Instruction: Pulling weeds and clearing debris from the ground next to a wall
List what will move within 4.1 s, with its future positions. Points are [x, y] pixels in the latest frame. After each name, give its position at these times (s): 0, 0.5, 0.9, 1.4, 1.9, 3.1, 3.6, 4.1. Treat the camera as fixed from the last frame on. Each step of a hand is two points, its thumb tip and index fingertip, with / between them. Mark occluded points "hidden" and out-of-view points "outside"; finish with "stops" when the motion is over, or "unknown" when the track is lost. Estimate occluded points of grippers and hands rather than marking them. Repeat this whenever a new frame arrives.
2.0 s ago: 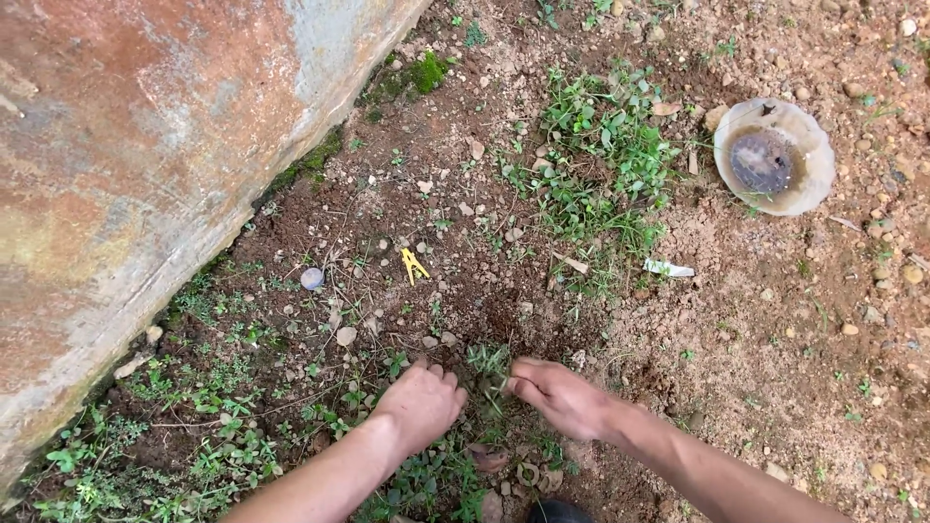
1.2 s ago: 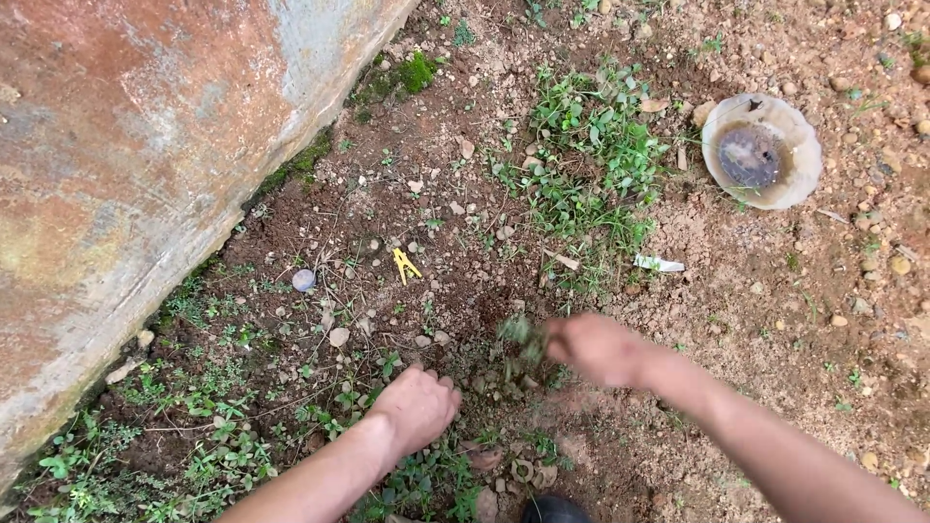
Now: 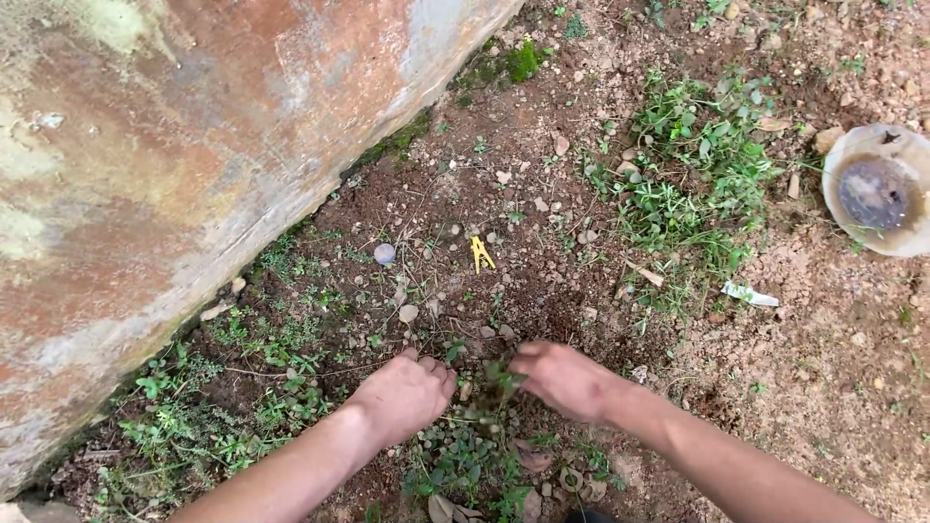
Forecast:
weed tuft with muddy roots: [501, 379] [681, 242] hidden hidden hidden hidden hidden hidden
leafy weed bunch: hidden hidden hidden hidden hidden [382, 424] [382, 424] [395, 400]
left hand: [418, 396]/[440, 373] [416, 392]/[454, 365] [402, 397]/[441, 366] [397, 396]/[426, 369] [374, 444]/[411, 372] [294, 496]/[338, 411] [298, 494]/[342, 411] [303, 495]/[347, 416]
right hand: [526, 383]/[518, 379] [691, 245]/[699, 262] [548, 348]/[536, 300] [525, 357]/[508, 361] [708, 228]/[734, 136] [464, 358]/[456, 353] [460, 354]/[499, 292] [414, 408]/[421, 395]

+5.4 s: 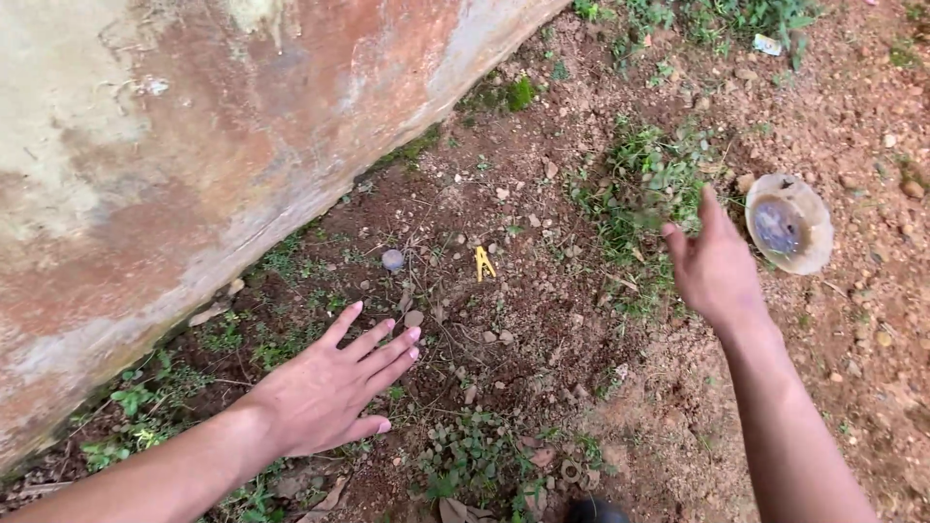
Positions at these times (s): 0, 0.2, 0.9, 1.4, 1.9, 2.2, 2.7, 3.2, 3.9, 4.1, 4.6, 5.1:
small-leaved weed clump: [472, 450] [472, 450] [469, 423] [510, 314] hidden hidden hidden hidden hidden hidden hidden hidden
green weed clump with soil: hidden hidden [444, 473] [444, 473] [444, 473] [444, 473] [447, 454] [445, 449] [687, 171] hidden hidden hidden
left hand: [391, 427]/[417, 352] [395, 448]/[427, 378] [392, 470]/[423, 399] [392, 462]/[423, 393] [385, 469]/[413, 393] [390, 468]/[419, 397] [390, 476]/[420, 406] [389, 473]/[420, 407] [391, 470]/[424, 403] [394, 469]/[428, 405] [401, 471]/[434, 405] [404, 470]/[440, 405]
right hand: [668, 224]/[713, 184] [511, 369]/[532, 325] [471, 403]/[489, 419] [540, 305]/[557, 332] [627, 245]/[656, 220] [456, 486]/[434, 413] [447, 440]/[453, 421] [460, 448]/[461, 434] [694, 176]/[723, 170] [547, 342]/[579, 325] [483, 431]/[510, 414] [559, 342]/[552, 341]

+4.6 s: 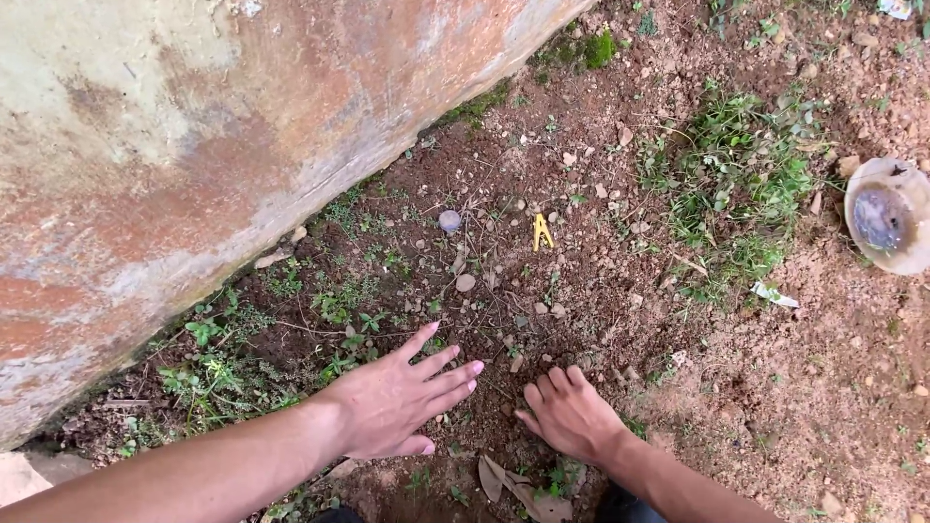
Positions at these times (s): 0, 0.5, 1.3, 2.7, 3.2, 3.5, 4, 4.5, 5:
handful of green weed sprigs: hidden hidden hidden hidden [360, 347] [360, 347] [360, 347] [374, 354] [456, 317]
left hand: [437, 450]/[474, 388] [440, 450]/[480, 388] [445, 445]/[482, 386] [427, 389]/[460, 325] [328, 331]/[354, 271] [308, 393]/[335, 331] [317, 394]/[346, 332] [326, 403]/[359, 341] [349, 397]/[384, 338]
right hand: [518, 419]/[547, 405] [610, 338]/[601, 336] [562, 384]/[580, 367] [662, 224]/[650, 223] [497, 273]/[507, 235] [368, 355]/[367, 315] [413, 324]/[406, 320] [408, 354]/[401, 352] [462, 330]/[460, 329]

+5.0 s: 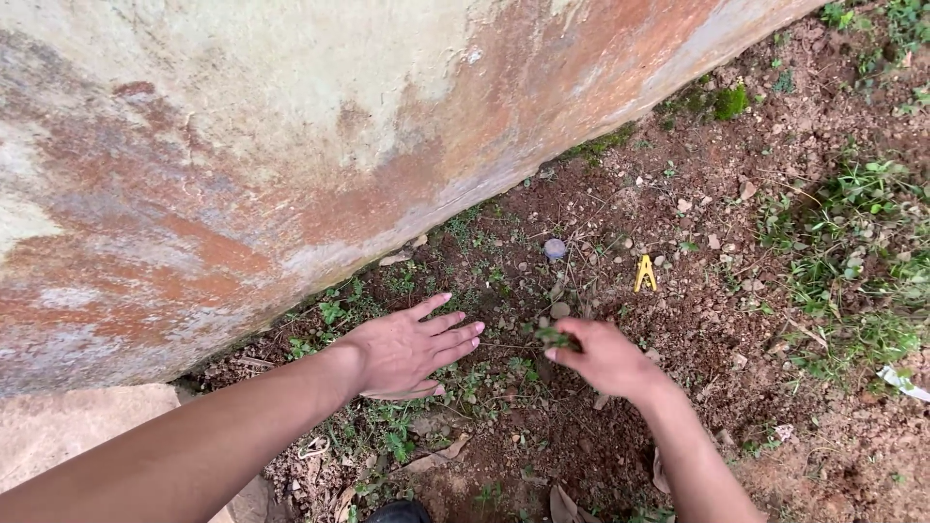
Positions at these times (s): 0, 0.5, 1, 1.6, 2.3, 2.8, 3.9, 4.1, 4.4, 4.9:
handful of green weed sprigs: [552, 337] [518, 331] [509, 366] [638, 316] hidden hidden hidden hidden hidden hidden
small green weed sprig: hidden hidden hidden outside outside outside [606, 518] [698, 475] outside hidden
left hand: [441, 391]/[477, 343] [455, 397]/[489, 349] [457, 397]/[494, 351] [491, 387]/[526, 330] [564, 433]/[612, 365] [587, 484]/[623, 418] [567, 483]/[606, 429] [568, 472]/[609, 417] [587, 410]/[629, 355] [506, 339]/[507, 281]
right hand: [550, 350]/[547, 349] [534, 336]/[530, 328] [514, 384]/[502, 363] [627, 316]/[622, 314] outside/[812, 467] outside/[615, 514] outside [709, 475]/[677, 459] outside [709, 298]/[683, 259]

